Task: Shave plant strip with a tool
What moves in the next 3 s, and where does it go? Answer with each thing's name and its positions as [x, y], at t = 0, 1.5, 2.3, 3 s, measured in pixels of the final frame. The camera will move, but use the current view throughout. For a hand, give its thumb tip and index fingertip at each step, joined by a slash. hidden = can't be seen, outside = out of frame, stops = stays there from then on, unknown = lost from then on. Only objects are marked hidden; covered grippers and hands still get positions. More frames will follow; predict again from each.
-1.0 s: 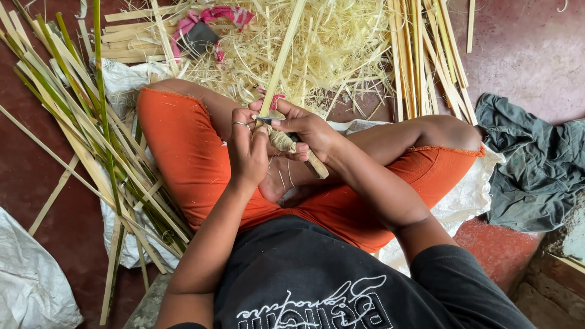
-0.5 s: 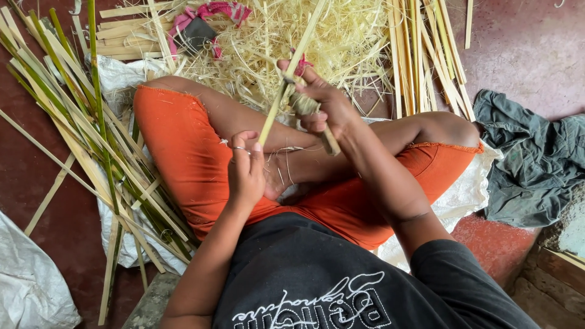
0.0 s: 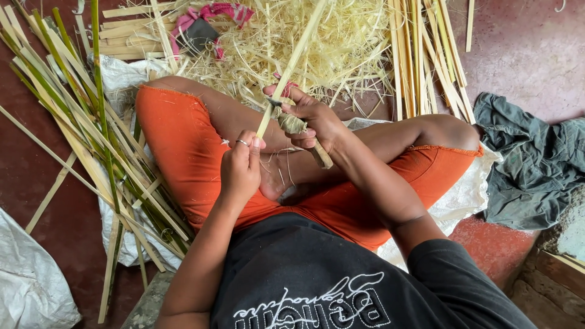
long pale bamboo strip: [291, 68] [313, 53] [303, 55] [301, 65]
knife with wrapped wooden handle: [300, 132] [346, 71] [302, 123] [302, 130]
left hand: [255, 139]/[261, 144] [262, 157]/[263, 155] [255, 147]/[255, 146] [243, 159]/[242, 161]
right hand: [286, 106]/[271, 90] [353, 43]/[345, 34] [291, 83]/[285, 84] [296, 98]/[285, 93]

